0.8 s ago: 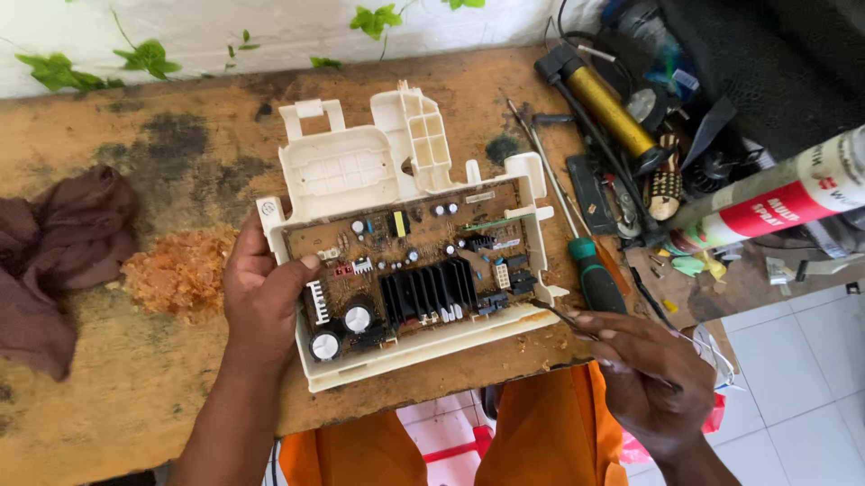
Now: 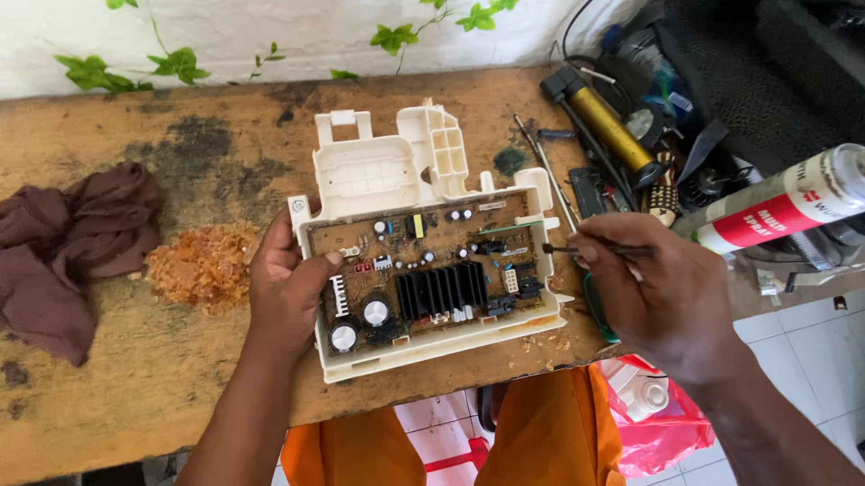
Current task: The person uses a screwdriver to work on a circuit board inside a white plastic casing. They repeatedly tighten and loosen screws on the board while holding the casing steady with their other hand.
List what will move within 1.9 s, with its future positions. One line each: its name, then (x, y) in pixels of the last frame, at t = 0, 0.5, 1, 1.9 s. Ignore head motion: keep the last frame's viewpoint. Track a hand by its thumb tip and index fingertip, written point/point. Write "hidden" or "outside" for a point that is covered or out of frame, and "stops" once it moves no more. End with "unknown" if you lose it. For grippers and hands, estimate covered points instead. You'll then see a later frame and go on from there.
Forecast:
thin metal screwdriver: (588, 250) (564, 220) (557, 203) (573, 280)
right hand: (584, 245)/(585, 234) (574, 183)/(573, 195) (551, 177)/(549, 186) (598, 312)/(582, 260)

